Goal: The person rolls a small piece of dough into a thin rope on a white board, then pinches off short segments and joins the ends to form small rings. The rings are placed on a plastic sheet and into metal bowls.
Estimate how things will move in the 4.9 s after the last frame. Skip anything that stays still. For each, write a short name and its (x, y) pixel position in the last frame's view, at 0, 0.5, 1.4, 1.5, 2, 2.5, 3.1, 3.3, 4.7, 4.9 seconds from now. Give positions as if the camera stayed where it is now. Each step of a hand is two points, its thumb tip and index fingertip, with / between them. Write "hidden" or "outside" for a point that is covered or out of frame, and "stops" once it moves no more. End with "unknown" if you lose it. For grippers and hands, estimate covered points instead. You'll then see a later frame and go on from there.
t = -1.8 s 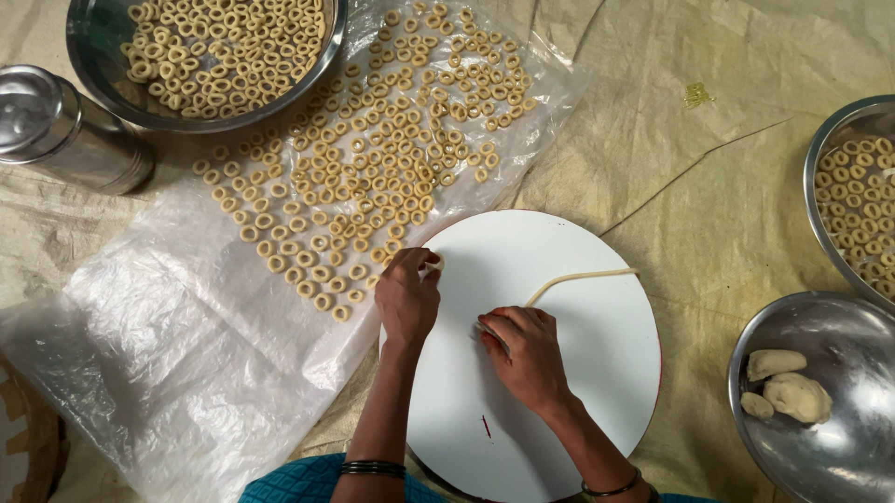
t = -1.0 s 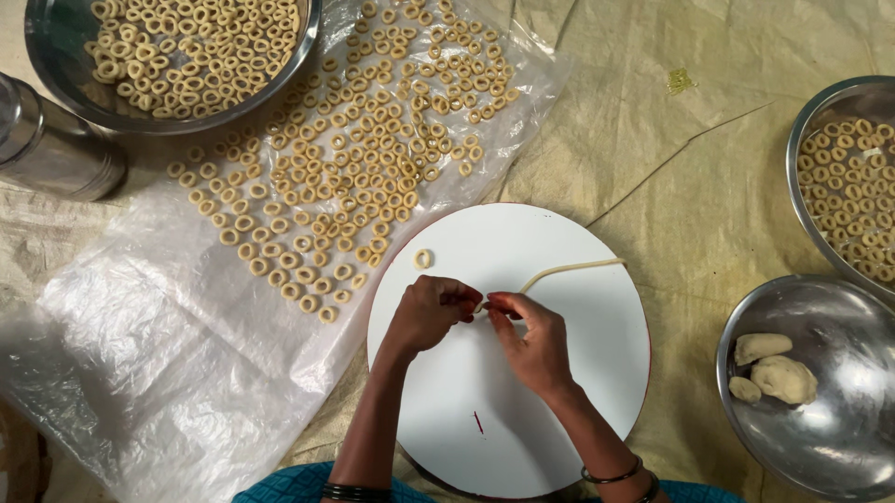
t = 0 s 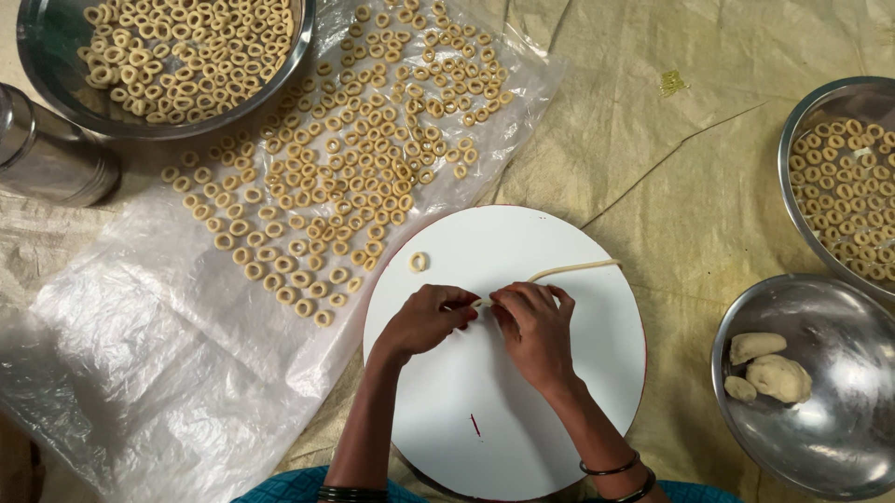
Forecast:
thin dough rope: (540, 275) (542, 273) (555, 276) (556, 276) (559, 277) (559, 275) (552, 285) stops
small dough ring: hidden hidden hidden hidden (504, 294) (490, 272) (502, 290) (506, 289) (443, 237) (443, 237)
left hand: (473, 311)/(476, 304) (479, 303)/(483, 309) (498, 303)/(508, 285) (495, 303)/(509, 286) (492, 303)/(503, 295) (481, 279)/(489, 273) (491, 290)/(499, 289) (494, 298)/(495, 293) (391, 249)/(394, 241) (419, 253)/(422, 247)
right hand: (496, 310)/(494, 298) (494, 311)/(497, 295) (503, 310)/(502, 301) (504, 310)/(502, 303) (508, 308)/(506, 302) (508, 304)/(503, 295) (515, 294)/(504, 283) (511, 296)/(504, 287) (478, 254)/(471, 245) (539, 284)/(538, 269)

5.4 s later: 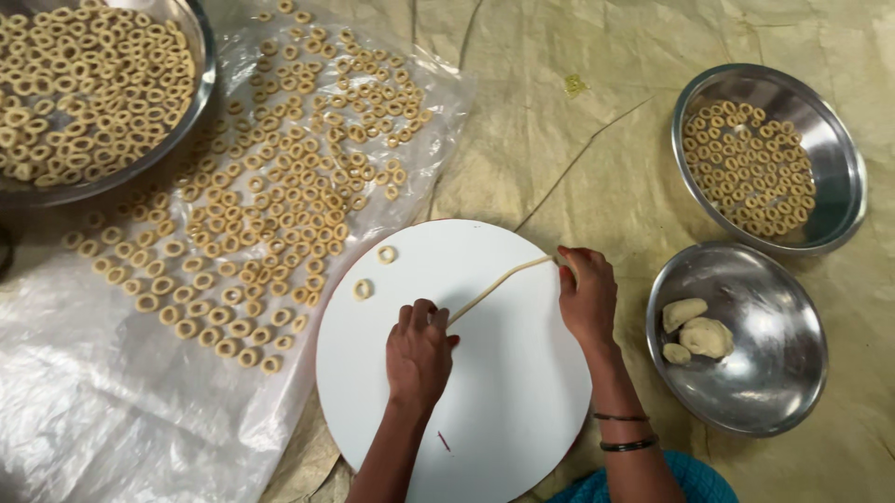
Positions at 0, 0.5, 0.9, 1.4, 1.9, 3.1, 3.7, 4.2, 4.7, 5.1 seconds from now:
thin dough rope: (496, 284) (507, 273) (481, 289) (459, 297) (455, 293) (508, 278) (508, 278) (509, 280) (451, 311) (451, 311)
small dough ring: hidden hidden hidden hidden hidden (448, 292) (443, 297) (428, 284) (432, 286) (447, 298)
left hand: (451, 339)/(443, 319) (446, 329)/(450, 325) (417, 319)/(417, 313) (415, 313)/(420, 301) (430, 302)/(439, 311) (432, 306)/(446, 291) (429, 311)/(436, 298) (430, 294)/(425, 287) (435, 297)/(440, 302) (441, 307)/(443, 308)
right hand: (561, 269)/(559, 249) (560, 259)/(557, 250) (545, 268)/(538, 252) (446, 310)/(445, 298) (452, 299)/(451, 292) (449, 313)/(448, 310) (449, 308)/(451, 308) (456, 293)/(450, 288) (456, 297)/(448, 281) (455, 299)/(448, 291)

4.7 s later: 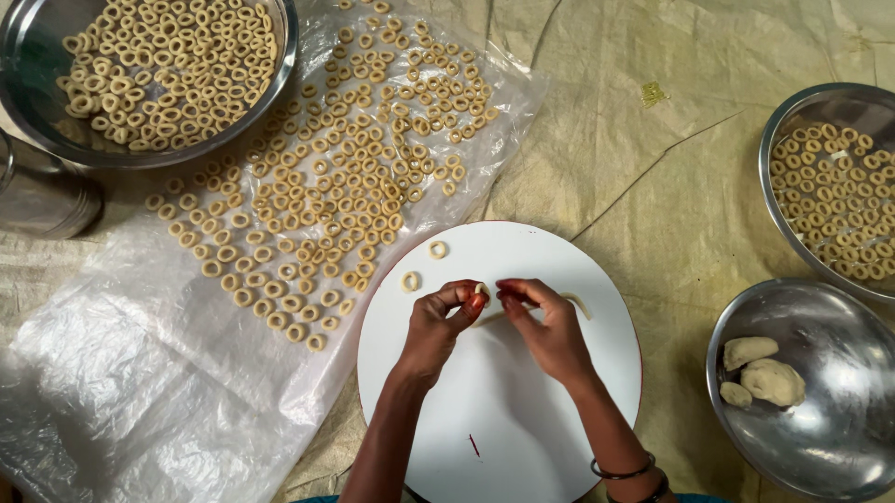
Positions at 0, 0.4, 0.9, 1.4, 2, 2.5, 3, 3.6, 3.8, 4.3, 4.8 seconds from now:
thin dough rope: (501, 316) (501, 316) (501, 316) (501, 316) (501, 316) (501, 316) (503, 318) (516, 302) (513, 296) (497, 309) (496, 310)
small dough ring: (481, 291) (494, 304) (489, 302) (500, 298) (471, 247) stops
left hand: (482, 301)/(486, 307) (487, 312)/(488, 313) (477, 303)/(484, 304) (432, 277)/(439, 276) (410, 269)/(410, 263) (425, 278)/(424, 266) (486, 338)/(485, 317) (500, 332)/(494, 323) (493, 314)/(500, 314) (480, 304)/(493, 308) (494, 316)/(499, 317)
right hand: (504, 304)/(497, 287) (503, 306)/(496, 297) (498, 306)/(494, 297) (509, 299)/(511, 289) (478, 238)/(475, 230) (549, 324)/(549, 318) (523, 321)/(515, 307) (531, 305)/(531, 298) (531, 304)/(529, 298) (510, 323)/(504, 319) (504, 332)/(495, 329)

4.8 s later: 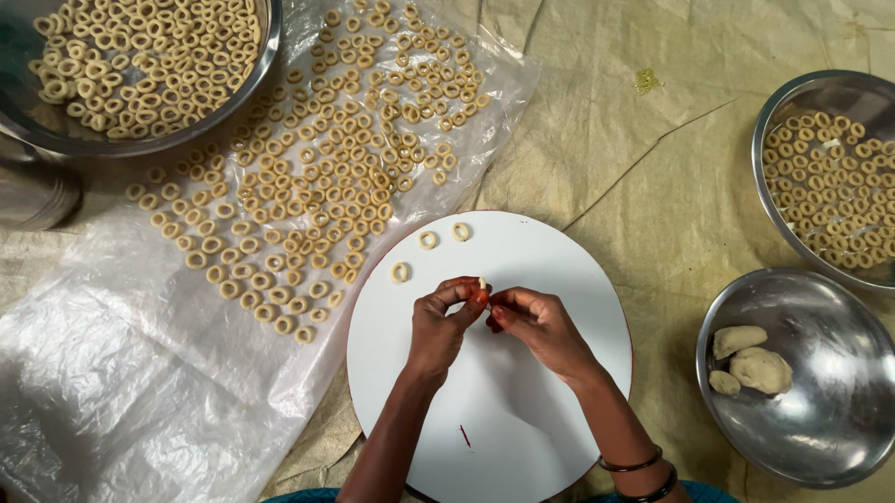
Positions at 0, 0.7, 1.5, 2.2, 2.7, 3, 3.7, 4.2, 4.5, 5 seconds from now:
thin dough rope: (485, 291) (500, 301) (484, 312) (497, 336) (497, 336) (497, 336) (497, 336) (497, 336) (494, 329) (509, 286)
small dough ring: hidden (497, 297) (470, 274) (474, 282) (484, 288) (487, 293) (487, 229) stops
left hand: (484, 297)/(489, 298) (488, 309)/(496, 299) (460, 282)/(472, 281) (470, 287)/(474, 293) (482, 303)/(482, 305) (478, 297)/(477, 297) (442, 270)/(455, 270) (440, 270)/(448, 266) (451, 277)/(457, 270) (478, 298)/(491, 307)
right hand: (494, 312)/(485, 310) (502, 314)/(500, 320) (487, 319)/(487, 307) (500, 296)/(489, 287) (496, 303)/(485, 285) (497, 302)/(493, 291) (499, 226)/(499, 216) (511, 304)/(511, 291) (511, 340)/(511, 329) (528, 292)/(522, 289)

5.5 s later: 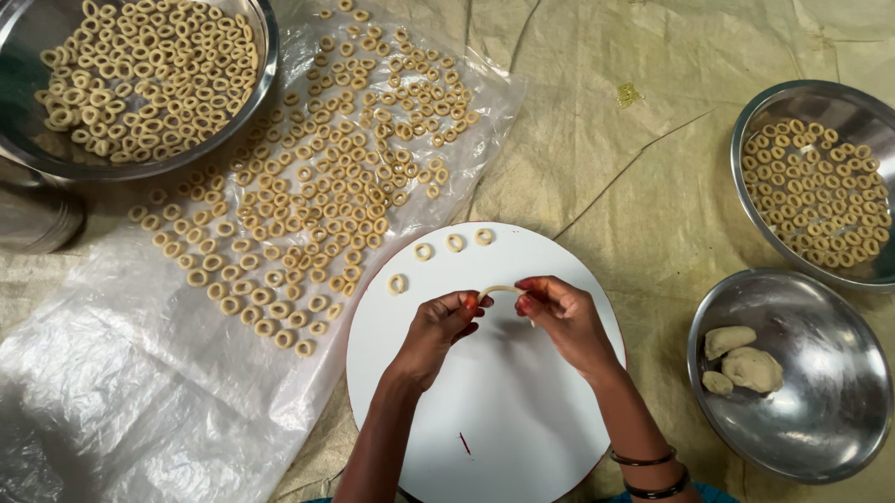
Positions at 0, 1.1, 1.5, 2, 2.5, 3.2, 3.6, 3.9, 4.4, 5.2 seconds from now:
thin dough rope: (502, 288) (492, 302) (495, 308) (481, 325) (487, 345) (487, 345) (487, 345) (487, 345) (487, 345) (491, 338)
small dough ring: hidden hidden (486, 303) (466, 282) (462, 283) (483, 298) (491, 302) (522, 272) (515, 243) (510, 237)
left hand: (473, 302)/(486, 311) (482, 314)/(487, 296) (482, 318)/(481, 304) (462, 296)/(471, 290) (461, 303)/(468, 291) (482, 317)/(484, 308) (485, 313)/(483, 306) (461, 297)/(465, 293) stops
right hand: (523, 300)/(515, 292) (497, 314)/(491, 319) (506, 309)/(501, 318) (482, 333)/(482, 324) (485, 330)/(482, 323) (503, 300)/(490, 287) (501, 305)/(493, 298) (525, 271)/(526, 265) (525, 239)/(520, 225) (511, 336)/(511, 327)

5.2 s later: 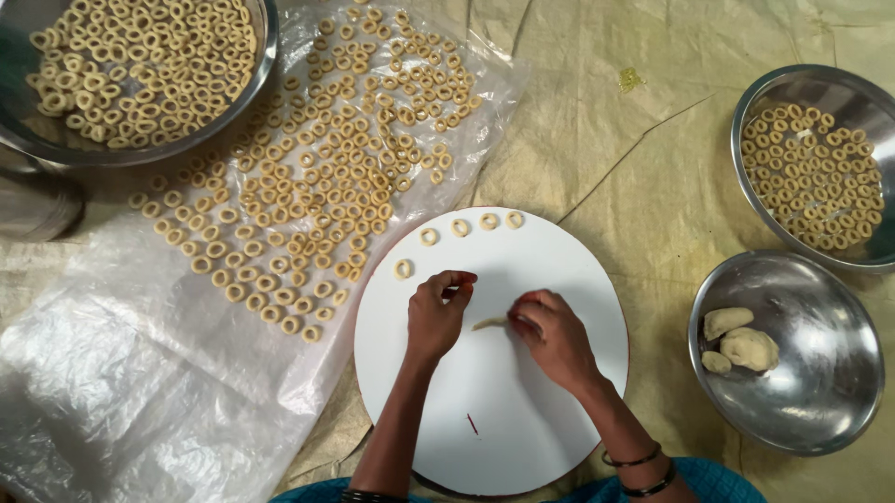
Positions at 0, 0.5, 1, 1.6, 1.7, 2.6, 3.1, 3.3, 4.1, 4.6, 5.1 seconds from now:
thin dough rope: (494, 321) (502, 288) (516, 288) hidden hidden hidden hidden hidden (516, 294) (502, 291) (500, 286)
left hand: (467, 285)/(471, 278) (493, 309)/(483, 293) (465, 293)/(467, 276) (455, 277)/(453, 263) (457, 275)/(454, 260) (455, 273)/(452, 260) (455, 275)/(453, 260) (456, 272)/(453, 258) (459, 276)/(457, 263) (484, 293)/(488, 279) (488, 293)/(497, 298)
right hand: (513, 320)/(513, 311) (518, 288)/(513, 288) (544, 278)/(543, 263) (497, 243)/(512, 199) (495, 264)/(507, 219) (487, 237)/(500, 194) (484, 234)/(497, 190) (476, 283)/(482, 234) (534, 303)/(538, 285) (520, 296)/(519, 286) (517, 291)/(510, 280)

